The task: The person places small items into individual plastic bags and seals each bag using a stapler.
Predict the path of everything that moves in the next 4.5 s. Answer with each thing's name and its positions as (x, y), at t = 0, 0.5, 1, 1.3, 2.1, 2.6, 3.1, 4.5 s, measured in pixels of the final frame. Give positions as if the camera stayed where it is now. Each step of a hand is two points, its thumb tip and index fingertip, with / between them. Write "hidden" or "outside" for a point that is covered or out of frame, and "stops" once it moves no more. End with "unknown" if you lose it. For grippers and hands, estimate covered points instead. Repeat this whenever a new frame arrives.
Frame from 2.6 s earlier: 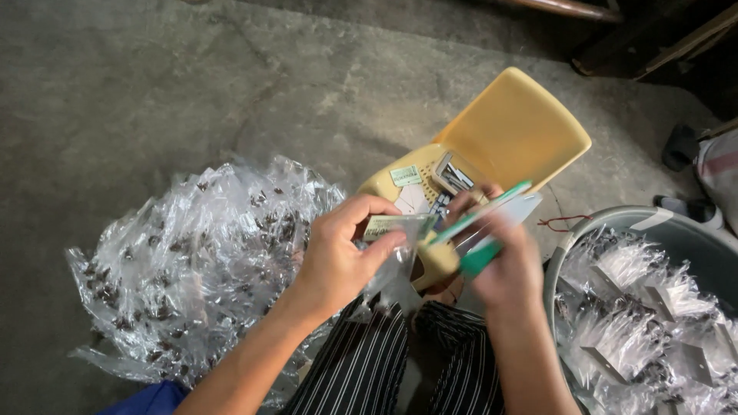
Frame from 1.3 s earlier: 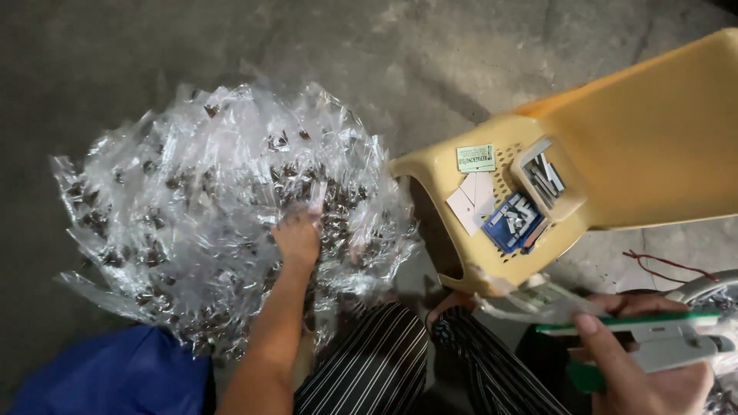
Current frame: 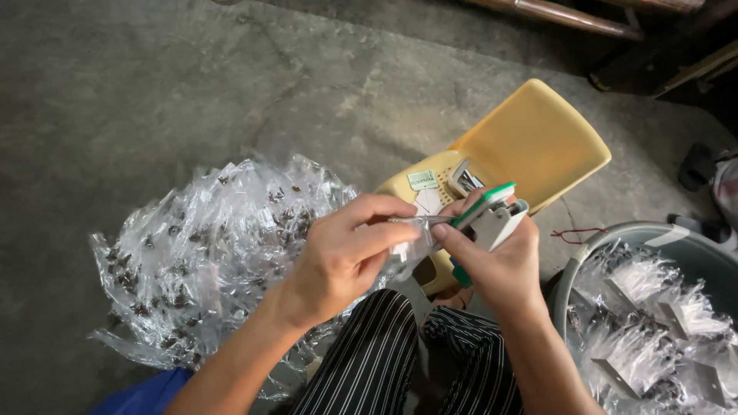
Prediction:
green and white stapler: (489, 224) (496, 205) (519, 214) (536, 243) (551, 250) (451, 216) (486, 236) (455, 213)
bunch of plastic sachets with green label: (409, 240) (416, 237) (397, 234) (457, 226) (485, 237) (403, 240) (413, 235) (413, 262)
small clear plastic sachet: hidden hidden hidden hidden (338, 206) (398, 216) (416, 225) hidden
left hand: (404, 236)/(423, 231) (409, 238)/(406, 227) (396, 227)/(396, 214) (422, 196)/(429, 189) (341, 219)/(341, 221) (391, 226)/(378, 239) (417, 234)/(426, 199) (414, 260)/(410, 245)
right hand: (434, 227)/(460, 213) (472, 176)/(472, 190) (478, 201)/(487, 201) (502, 235)/(518, 223) (517, 247)/(534, 236) (414, 224)/(430, 213) (437, 235)/(461, 230) (451, 183)/(450, 206)

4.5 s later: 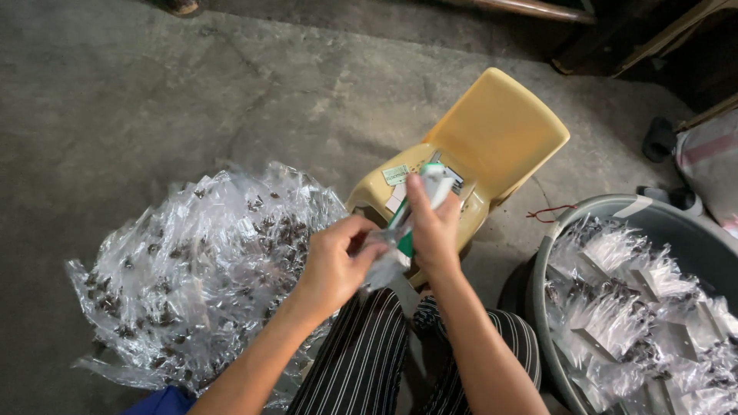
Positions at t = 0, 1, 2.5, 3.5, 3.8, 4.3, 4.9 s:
green and white stapler: (422, 202) (437, 261) outside (673, 378) (562, 244) (541, 238) (485, 223)
bunch of plastic sachets with green label: (386, 254) (413, 277) (712, 275) hidden hidden hidden hidden
green label card with plastic sachets: (395, 174) (395, 174) (395, 174) (396, 171) (449, 187) (499, 230) (432, 226)
left hand: (388, 252)/(382, 238) (406, 267)/(407, 229) (375, 294)/(380, 283) (382, 175)/(383, 172) (441, 186)/(446, 185) (348, 258)/(330, 260) (342, 223)/(330, 231)
right hand: (415, 174)/(417, 196) (420, 264)/(435, 245) outside (658, 351)/(661, 354) (531, 242)/(539, 224) (515, 233)/(537, 222) (452, 229)/(474, 218)

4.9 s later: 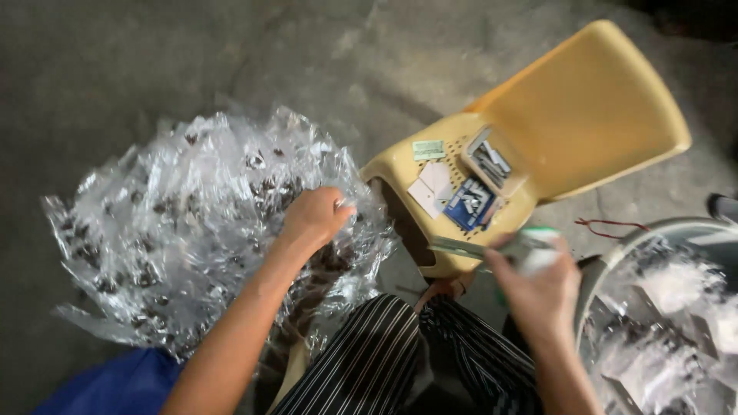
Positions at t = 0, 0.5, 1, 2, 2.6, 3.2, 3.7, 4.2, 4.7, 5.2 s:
green and white stapler: (528, 254) (518, 240) (527, 297) (514, 235) (624, 287) (552, 261) (522, 236) (541, 311) (492, 254) (493, 251)
green label card with plastic sachets: (459, 247) (417, 237) (426, 339) (439, 303) (533, 254) (476, 253) (414, 223) (396, 334) (401, 323) (390, 250)
small clear plastic sachet: hidden hidden hidden hidden hidden (371, 202) (388, 242) (386, 300) hidden hidden
left hand: (347, 209)/(332, 218) (395, 266)/(367, 219) (430, 325)/(453, 330) (456, 295)/(458, 275) (397, 247)/(380, 239) (363, 221)/(352, 225) (396, 312)/(350, 244) (395, 346)/(403, 296) (410, 287)/(409, 285) (372, 253)/(378, 245)
right hand: (483, 251)/(515, 242) (456, 237)/(486, 227) (449, 288)/(489, 281) (516, 204)/(501, 219) (576, 265)/(604, 264) (505, 259)/(530, 246) (456, 231)/(478, 221) (460, 301)/(494, 276) (489, 216)/(464, 237) (443, 245)/(470, 230)

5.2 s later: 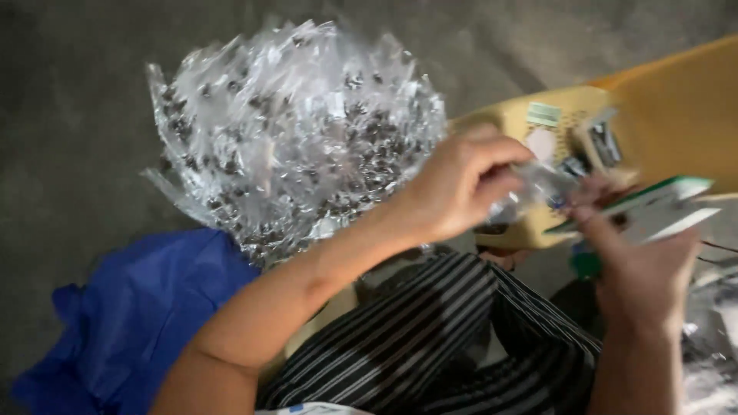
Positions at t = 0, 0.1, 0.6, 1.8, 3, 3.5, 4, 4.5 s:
green and white stapler: (640, 217) (614, 220) (622, 272) (676, 270) outside (721, 279) (711, 195) (635, 181)
green label card with plastic sachets: (536, 187) (533, 199) (567, 223) (553, 224) (640, 283) (569, 264) (547, 237) (531, 247)
small clear plastic sachet: hidden hidden (322, 230) outside (625, 296) (545, 282) hidden hidden
left hand: (518, 185)/(528, 178) (506, 194)/(518, 177) (336, 238)/(321, 241) (582, 53)/(557, 37) (710, 311)/(726, 290) (573, 240)/(609, 238) (553, 247)/(562, 216) (549, 237)/(548, 225)
right hand: (581, 199)/(617, 191) (563, 207)/(606, 202) (628, 248)/(633, 236) (613, 242)/(655, 246) (679, 297)/outside (653, 244)/(694, 246) outside/(671, 186) (660, 134)/(617, 177)

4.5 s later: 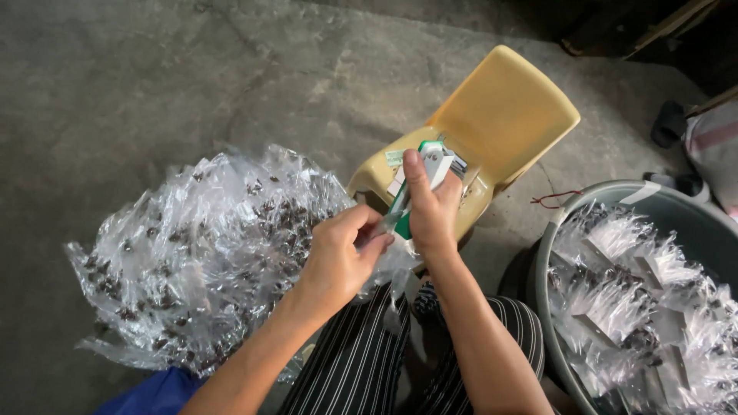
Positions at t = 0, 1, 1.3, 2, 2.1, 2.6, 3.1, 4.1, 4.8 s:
green and white stapler: (420, 182) (441, 243) (442, 242) (472, 245) (481, 243) (461, 249) (474, 259) (706, 254) (689, 303)
green label card with plastic sachets: (386, 251) (397, 242) (396, 243) (424, 239) (428, 235) (429, 243) (423, 245) (575, 272) (707, 306)
left hand: (396, 239)/(387, 232) (381, 247)/(379, 235) (378, 241)/(371, 240) (410, 277)/(413, 256) (398, 297)/(402, 277) (432, 258)/(421, 232) (432, 263)/(429, 194) (409, 339)/(422, 326) unknown
right hand: (410, 152)/(413, 184) (419, 244)/(430, 238) (419, 253)/(433, 245) (435, 248)/(451, 245) (443, 248)/(459, 242) (432, 251)/(446, 244) (449, 258)/(459, 253) (679, 256)/(696, 250) (662, 323)/(669, 317)

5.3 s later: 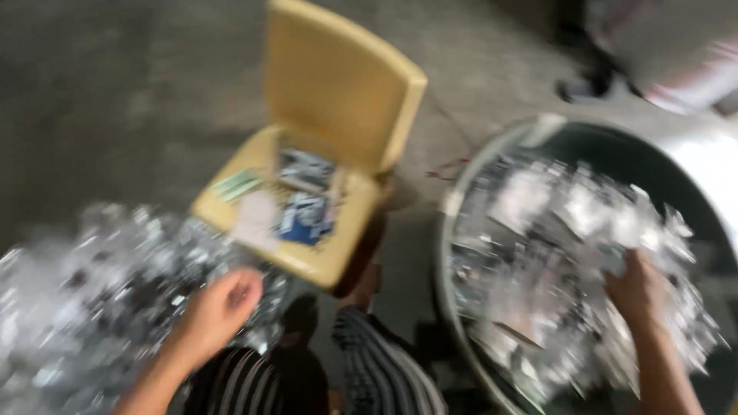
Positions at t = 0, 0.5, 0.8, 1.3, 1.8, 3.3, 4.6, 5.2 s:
green and white stapler: (617, 261) (590, 268) (422, 255) (189, 309) (349, 244) outside (73, 391) (150, 324)
green label card with plastic sachet: (236, 186) (238, 183) (222, 192) (153, 342) (318, 251) outside outside (114, 335)
left hand: (253, 292)/(256, 289) (233, 194)/(223, 186) (212, 214)/(213, 212) outside/(38, 404) (160, 402)/(160, 399) outside outside outside
right hand: (603, 271)/(623, 261) (590, 238)/(581, 242) (419, 259)/(406, 232) (174, 340)/(175, 299) (318, 248)/(332, 225) outside (20, 413)/(42, 363) (97, 346)/(138, 266)

